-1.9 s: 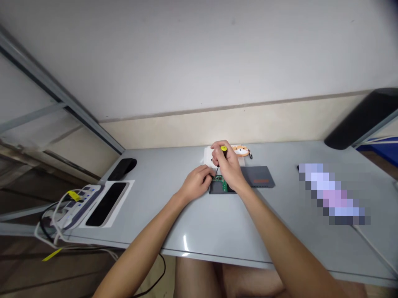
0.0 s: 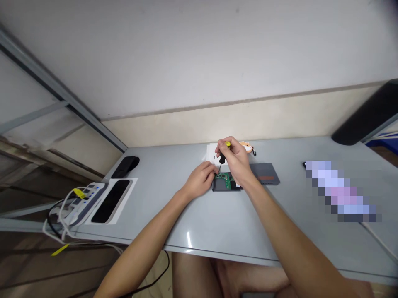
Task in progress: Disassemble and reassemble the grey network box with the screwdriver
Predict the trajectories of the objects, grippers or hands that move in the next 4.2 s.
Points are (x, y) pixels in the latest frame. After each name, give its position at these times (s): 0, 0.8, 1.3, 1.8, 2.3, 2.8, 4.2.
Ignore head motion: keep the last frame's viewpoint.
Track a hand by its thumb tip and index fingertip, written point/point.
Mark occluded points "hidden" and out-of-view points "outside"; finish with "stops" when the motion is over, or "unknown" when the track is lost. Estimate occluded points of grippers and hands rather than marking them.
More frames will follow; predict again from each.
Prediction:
black and yellow screwdriver: (223, 156) (227, 154) (229, 153) (227, 155) (226, 156) (225, 156) (269, 178)
left hand: (211, 172)/(217, 176) (211, 172)/(217, 177) (211, 172)/(217, 176) (211, 172)/(217, 176) (211, 172)/(217, 176) (211, 172)/(217, 176) (214, 188)/(219, 170)
right hand: (218, 140)/(220, 148) (219, 140)/(225, 149) (223, 138)/(231, 148) (232, 133)/(219, 142) (219, 142)/(222, 153) (218, 140)/(226, 148) (264, 187)/(253, 174)

